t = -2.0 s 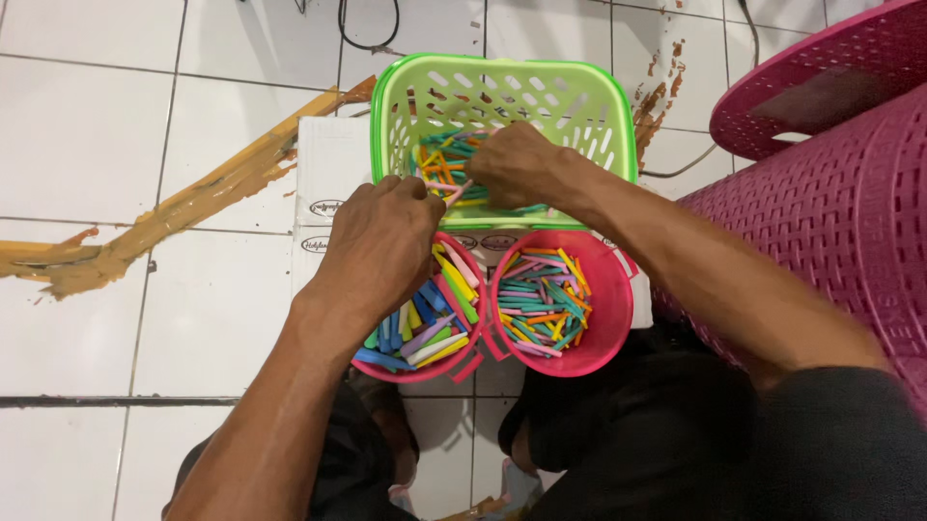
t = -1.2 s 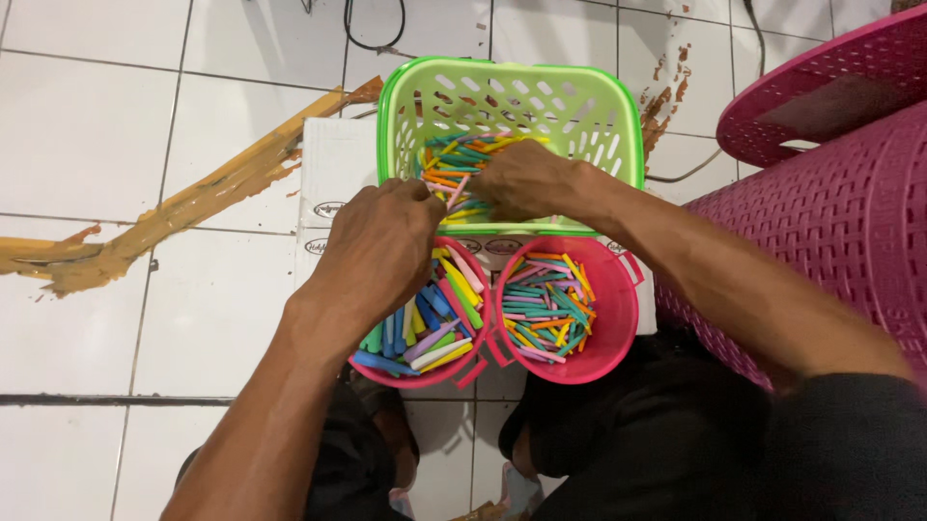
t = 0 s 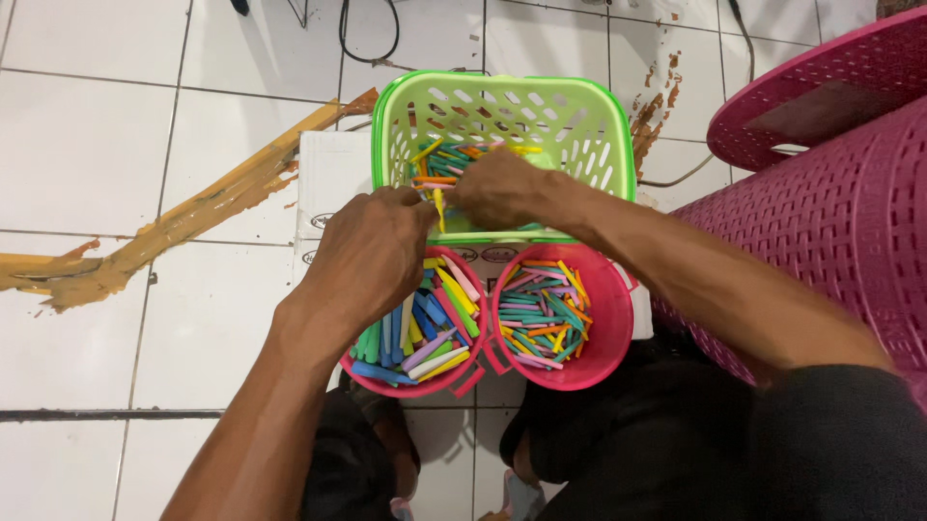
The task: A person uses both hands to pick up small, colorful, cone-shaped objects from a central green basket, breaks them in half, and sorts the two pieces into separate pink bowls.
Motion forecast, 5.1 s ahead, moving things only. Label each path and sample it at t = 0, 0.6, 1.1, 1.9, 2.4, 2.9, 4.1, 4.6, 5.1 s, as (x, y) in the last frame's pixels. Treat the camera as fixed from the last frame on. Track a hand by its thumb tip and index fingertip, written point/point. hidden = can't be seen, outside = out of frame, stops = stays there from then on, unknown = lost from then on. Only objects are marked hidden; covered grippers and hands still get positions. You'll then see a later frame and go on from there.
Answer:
blue stick: hidden (490, 227) (444, 297) (418, 327) stops
yellow stick: hidden hidden hidden hidden hidden hidden (523, 234) (548, 237) (480, 282)
left hand: (406, 243)/(427, 236) (455, 247)/(457, 243) (380, 253)/(382, 247) (381, 250)/(388, 236) (391, 248)/(399, 245) (391, 234)/(407, 219) (508, 271)/(507, 252) (534, 259)/(545, 244) (482, 253)/(466, 256)
right hand: (473, 213)/(485, 216) (507, 241)/(503, 227) (443, 286)/(430, 270) (502, 161)/(491, 155) (422, 179)/(442, 167) (479, 176)/(488, 175) (531, 240)/(531, 208) (563, 239)/(568, 194) (502, 284)/(500, 257)

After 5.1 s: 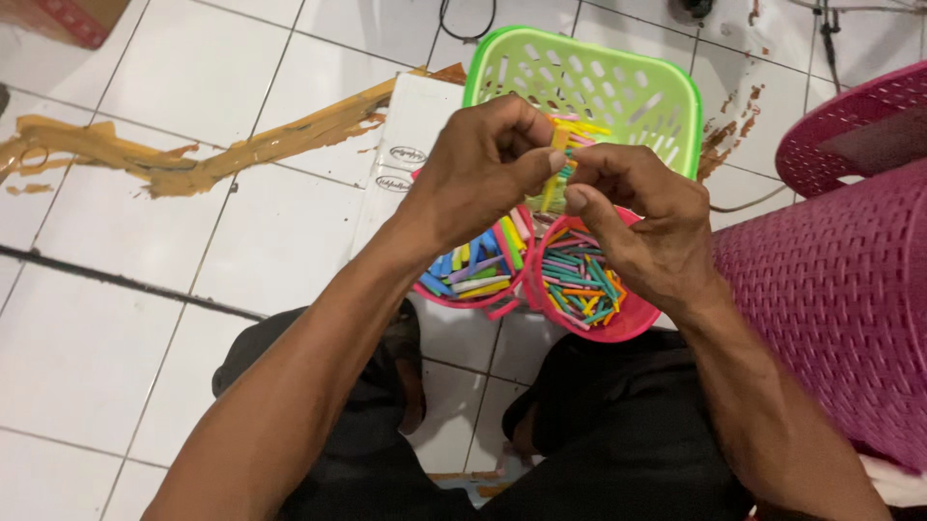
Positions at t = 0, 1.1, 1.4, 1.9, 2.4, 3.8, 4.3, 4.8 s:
left hand: (560, 157)/(545, 158) (431, 226)/(438, 214) (434, 198)/(429, 192) (499, 172)/(513, 158) (476, 206)/(492, 184) (469, 188)/(487, 179) (465, 190)/(481, 186) (465, 188)/(478, 188)
right hand: (572, 188)/(576, 163) (560, 199)/(556, 191) (574, 194)/(568, 188) (550, 127)/(544, 143) (495, 157)/(490, 180) (496, 150)/(503, 184) (504, 143)/(502, 163) (573, 172)/(576, 178)

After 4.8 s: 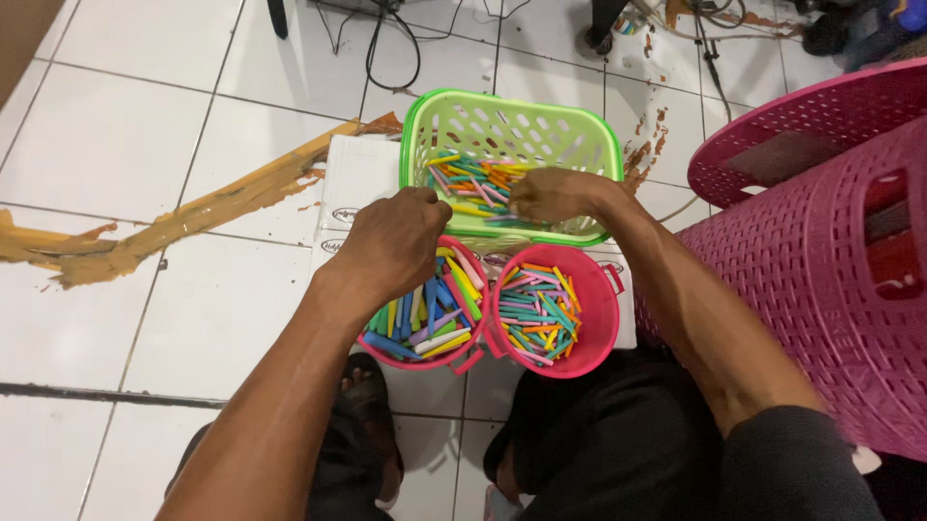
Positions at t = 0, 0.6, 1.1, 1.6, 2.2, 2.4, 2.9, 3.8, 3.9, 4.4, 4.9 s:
left hand: (418, 242)/(430, 239) (418, 238)/(436, 236) (422, 245)/(433, 237) (422, 247)/(432, 237) (422, 245)/(435, 238) (423, 243)/(432, 239) (425, 248)/(436, 235) (428, 244)/(444, 228) (430, 245)/(446, 229) (433, 254)/(439, 231) (442, 225)/(460, 205)
right hand: (518, 209)/(521, 214) (476, 183)/(470, 178) (517, 200)/(516, 187) (537, 211)/(528, 196) (528, 217)/(526, 209) (526, 210)/(520, 204) (533, 201)/(527, 199) (509, 189)/(512, 188) (507, 187)/(511, 186) (514, 186)/(510, 180) (540, 190)/(543, 185)

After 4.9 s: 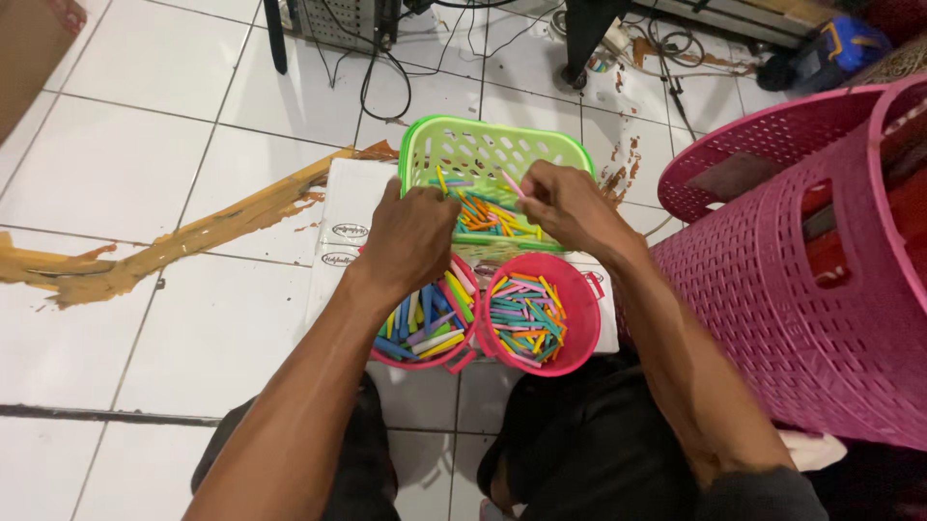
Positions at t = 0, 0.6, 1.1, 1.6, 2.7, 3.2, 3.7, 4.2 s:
pale pink stick: (514, 185) (528, 247) (542, 236) (529, 236) hidden hidden hidden hidden
left hand: (435, 238)/(451, 220) (520, 254)/(532, 243) (543, 249)/(546, 243) (539, 242)/(538, 234) (488, 226)/(481, 225) (450, 225)/(438, 220) (438, 216)/(427, 219) (431, 213)/(418, 217)
right hand: (523, 205)/(526, 201) (536, 248)/(527, 234) (546, 242)/(540, 224) (551, 230)/(543, 222) (551, 296)/(531, 285) (551, 277)/(530, 261) (482, 228)/(480, 233) (491, 221)/(494, 227)

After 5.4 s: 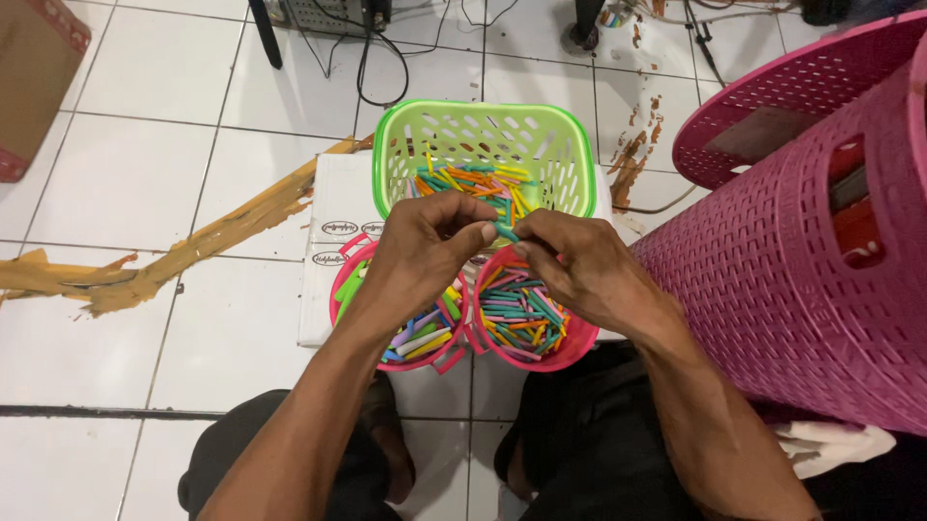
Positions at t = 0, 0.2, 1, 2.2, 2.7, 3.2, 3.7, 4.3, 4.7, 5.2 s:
left hand: (491, 232)/(499, 217) (487, 232)/(498, 216) (492, 240)/(501, 222) (477, 238)/(484, 242) (465, 226)/(474, 229) (427, 195)/(433, 203) (410, 189)/(417, 203) (424, 200)/(433, 208) (479, 231)/(486, 224) (485, 261)/(496, 253)
right hand: (524, 244)/(508, 243) (542, 226)/(520, 226) (515, 248)/(499, 234) (560, 291)/(544, 274) (560, 255)/(559, 249) (495, 205)/(481, 191) (490, 207)/(494, 208) (516, 212)/(517, 214) (508, 257)/(511, 261) (518, 251)/(513, 240)

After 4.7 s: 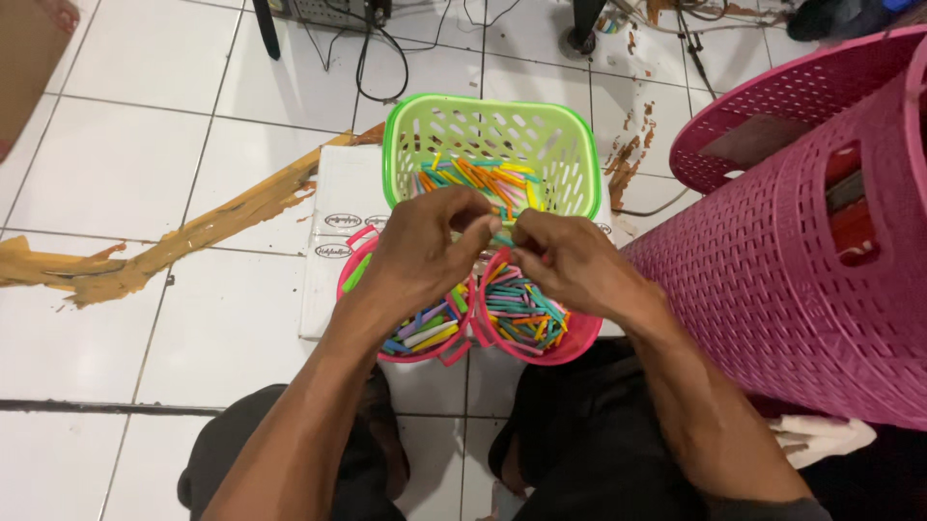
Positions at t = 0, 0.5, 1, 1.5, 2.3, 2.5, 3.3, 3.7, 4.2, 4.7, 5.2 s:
teal stick: (503, 239) (513, 240) (516, 231) (511, 215) (509, 249) (512, 256) hidden hidden hidden hidden hidden
left hand: (491, 224)/(497, 218) (494, 255)/(504, 248) (504, 251)/(513, 247) (516, 237)/(511, 239) (500, 239)/(506, 237) (504, 247)/(508, 245) (478, 227)/(480, 234) (472, 217)/(470, 227) (409, 197)/(399, 202) (394, 193)/(384, 193) (399, 194)/(393, 197)
right hand: (516, 251)/(518, 255) (528, 245)/(524, 234) (523, 239)/(515, 226) (513, 242)/(518, 243) (515, 259)/(505, 256) (521, 269)/(512, 261) (541, 331)/(546, 330) (536, 310)/(547, 307) (493, 191)/(490, 189) (451, 177)/(439, 170) (460, 169)/(458, 172)

